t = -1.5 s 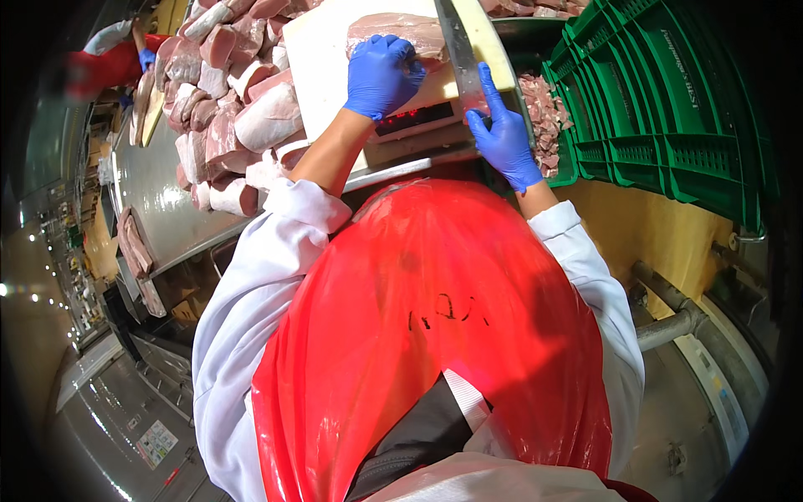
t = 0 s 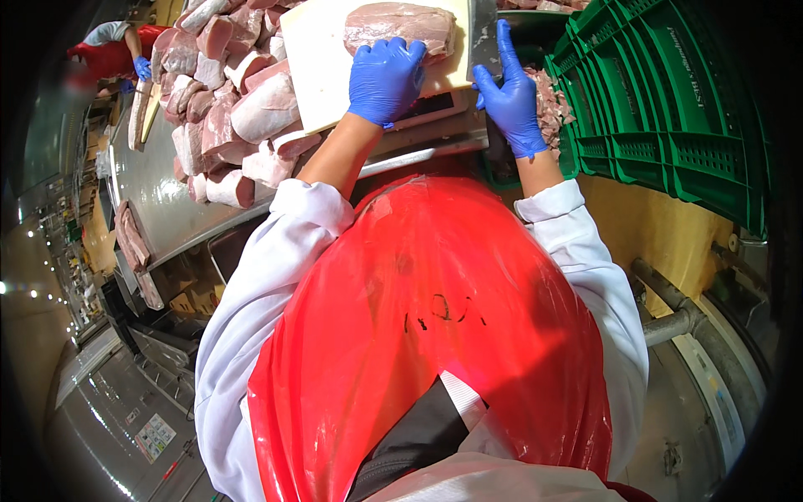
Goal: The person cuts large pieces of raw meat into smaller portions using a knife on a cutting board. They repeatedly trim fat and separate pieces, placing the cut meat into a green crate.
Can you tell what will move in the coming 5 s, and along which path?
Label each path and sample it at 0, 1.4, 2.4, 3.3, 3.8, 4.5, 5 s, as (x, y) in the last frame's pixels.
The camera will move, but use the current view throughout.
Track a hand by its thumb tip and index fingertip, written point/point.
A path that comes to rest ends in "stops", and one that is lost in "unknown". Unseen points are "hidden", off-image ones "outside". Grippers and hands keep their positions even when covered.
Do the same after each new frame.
large black-handled knife: (486, 56) (393, 57) (363, 141) (459, 71) (401, 39) (426, 123) (546, 215)
lean pink pork loin piece: (400, 31) (381, 41) (370, 40) (387, 41) (386, 34) (398, 37) (398, 37)
left hand: (423, 67)/(415, 51) (319, 25)/(319, 22) (257, 7)/(257, 8) (356, 4)/(350, 13) outside/(272, 2) (372, 64)/(367, 47) (342, 13)/(361, 0)
right hand: (477, 71)/(499, 26) (392, 81)/(408, 30) (363, 181)/(379, 130) outside (374, 11)/outside (414, 162)/(444, 79) (521, 227)/(574, 196)

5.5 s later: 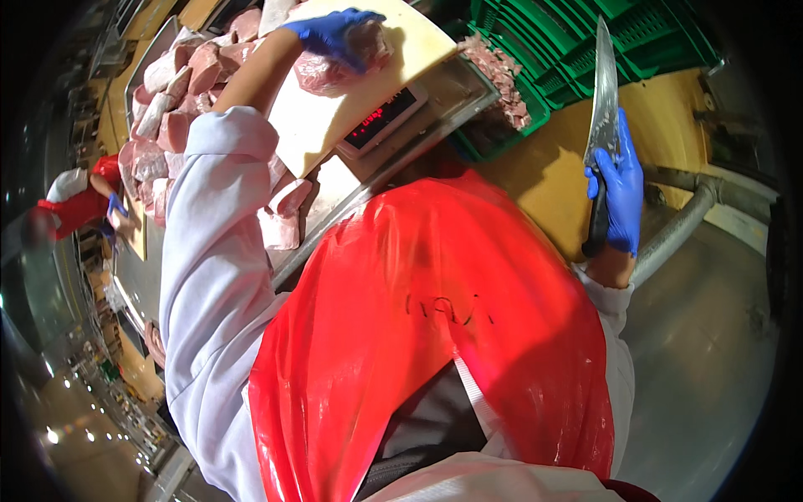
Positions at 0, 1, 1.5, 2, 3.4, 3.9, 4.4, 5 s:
large black-handled knife: (604, 132) (372, 110) (404, 87) (380, 170) (352, 153) (465, 135) (558, 131) (431, 52)
small meat trimming: hidden hidden hidden (337, 84) (309, 89) (365, 61) (437, 36) hidden
left hand: (358, 68)/(387, 18) (241, 124)/(235, 118) (333, 100)/(328, 95) (305, 99)/(308, 100) (269, 98)/(272, 97) (104, 123)/(107, 112) (322, 23)/outside (287, 63)/(263, 67)
right hand: (598, 148)/(614, 113) (404, 133)/(378, 97) (415, 119)/(415, 71) (400, 206)/(395, 161) (365, 172)/(353, 130) (457, 169)/(485, 113) (548, 157)/(574, 117) (435, 76)/(430, 31)

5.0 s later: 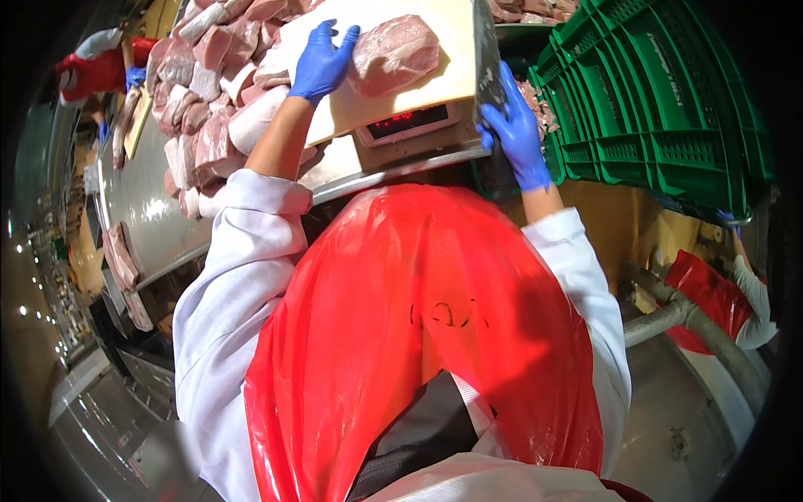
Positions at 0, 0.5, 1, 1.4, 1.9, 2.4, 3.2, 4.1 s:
large black-handled knife: (489, 85) (522, 45) (511, 66) (576, 165) (597, 166) (545, 115) (561, 137) (359, 46)
lean pink pork loin piece: (393, 55) (392, 57) (407, 52) (375, 28) hidden hidden hidden hidden
fat-capped pork loin piece: (256, 120) (256, 120) (256, 120) (256, 120) (256, 120) (282, 116) (403, 44) (401, 44)
left hand: (356, 30)/(331, 23) (230, 92)/(233, 87) (412, 79)/(397, 29) (383, 10)/(392, 21) outside (292, 123)/(285, 85) (415, 62)/outside (274, 101)/(242, 95)
right hand: (482, 108)/(499, 65) (513, 53)/(534, 16) (496, 86)/(513, 57) (555, 185)/(578, 161) (580, 183)/(601, 162) (535, 144)/(553, 112) (548, 165)/(569, 136) (385, 63)/(374, 44)

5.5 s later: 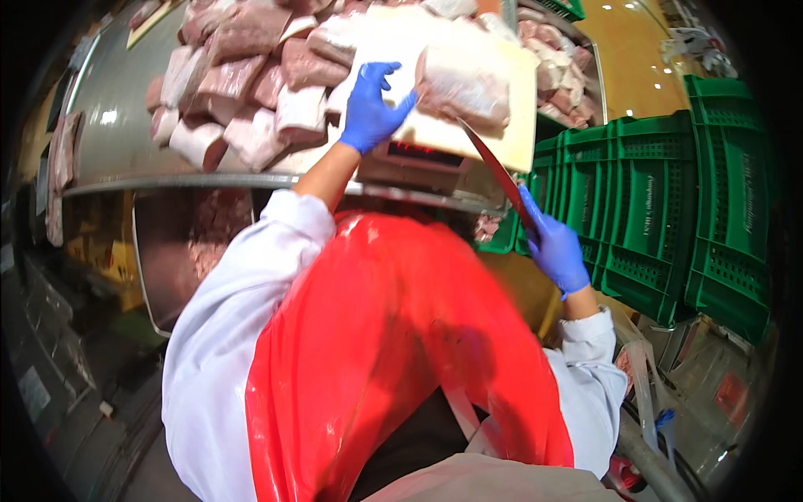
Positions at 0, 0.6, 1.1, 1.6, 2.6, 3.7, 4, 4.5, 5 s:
large black-handled knife: (508, 186) (435, 113) (474, 122) (421, 144) (418, 100) (428, 102) (431, 122) (458, 204) (513, 180)
small meat trimming: (429, 100) (407, 101) (346, 60) hidden hidden hidden hidden hidden hidden
thin pink meat slice: hidden hidden hidden (422, 68) (422, 64) (432, 70) (423, 64) (381, 48) (281, 60)
left hand: (414, 93)/(399, 70) (395, 106)/(393, 103) (334, 53)/(339, 50) (369, 31)/(374, 35) (412, 66)/(412, 61) (426, 59)/(426, 58) (417, 52)/(417, 53) (380, 44)/(376, 41) (249, 43)/(262, 39)
right hand: (532, 233)/(522, 188) (450, 135)/(434, 102) (464, 166)/(491, 122) (412, 192)/(431, 147) (419, 114)/(443, 77) (418, 113)/(451, 90) (442, 179)/(441, 118) (456, 239)/(471, 197) (498, 205)/(532, 175)

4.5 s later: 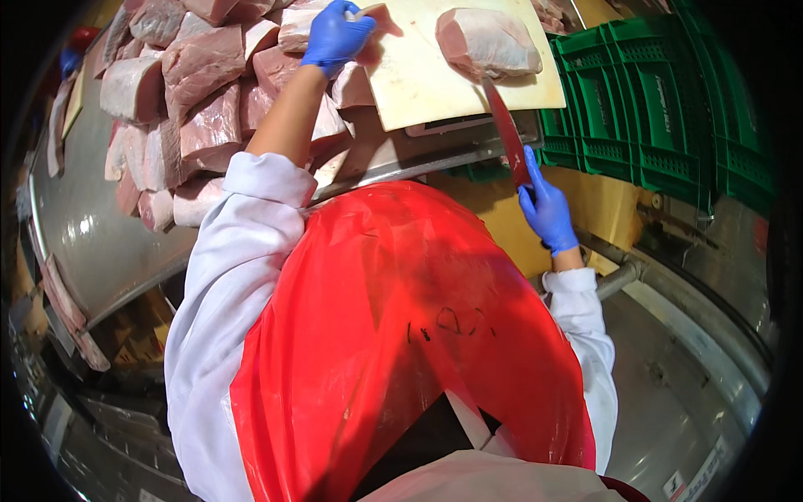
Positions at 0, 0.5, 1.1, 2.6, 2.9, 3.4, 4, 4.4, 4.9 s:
large black-handled knife: (516, 157) (553, 118) (566, 109) outside (512, 34) outside (467, 30) (531, 149) (520, 8)
fat-capped pork loin piece: (488, 44) (488, 44) (488, 44) (465, 28) (463, 28) (472, 24) (490, 23) (490, 23) (479, 23)
thin pink meat slice: (371, 23) (271, 77) hidden hidden hidden hidden hidden hidden hidden
left hand: (367, 18)/(359, 17) (223, 76)/(234, 65) (184, 321)/(188, 314) (504, 85)/(485, 87) outside outside (381, 26)/(360, 10) (401, 21)/(377, 5) (437, 37)/(418, 33)
right hand: (523, 190)/(528, 148) (546, 145)/(568, 108) (559, 136)/(577, 101) outside (502, 43)/(503, 30) (503, 6)/outside (478, 58)/(476, 14) (553, 180)/(546, 130) (514, 19)/outside

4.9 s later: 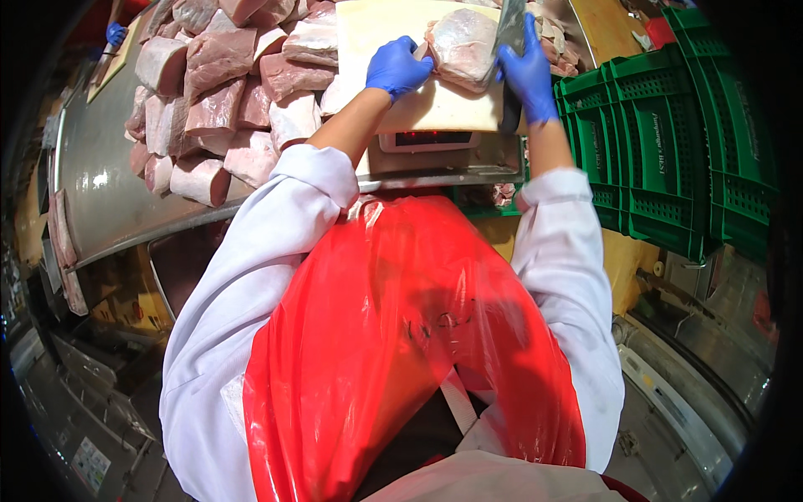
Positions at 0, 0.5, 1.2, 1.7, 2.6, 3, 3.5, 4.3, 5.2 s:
large black-handled knife: (509, 38) (499, 58) (436, 45) (486, 142) (422, 79) (501, 167) (434, 122) (490, 70) (439, 44)
fat-capped pork loin piece: (464, 49) (440, 52) stops
thin strip of meat and fat: (424, 50) (405, 13) (404, 20) (404, 20) (404, 20) (404, 20) (404, 20) (418, 14) (418, 18)
left hand: (427, 61)/(412, 56) (393, 17)/(385, 6) (314, 19)/(264, 10) (363, 33)/(329, 17) (343, 48)/(340, 42) (398, 59)/(399, 48) (408, 52)/(399, 50) (425, 22)/(425, 30) (429, 13)/(423, 15)
right hand: (501, 48)/(524, 15) (488, 70)/(512, 39) (441, 60)/(445, 14) (516, 179)/(491, 132) (433, 124)/(438, 69) (488, 217)/(524, 159) (448, 159)/(445, 97) (473, 80)/(510, 46) (423, 54)/(434, 31)

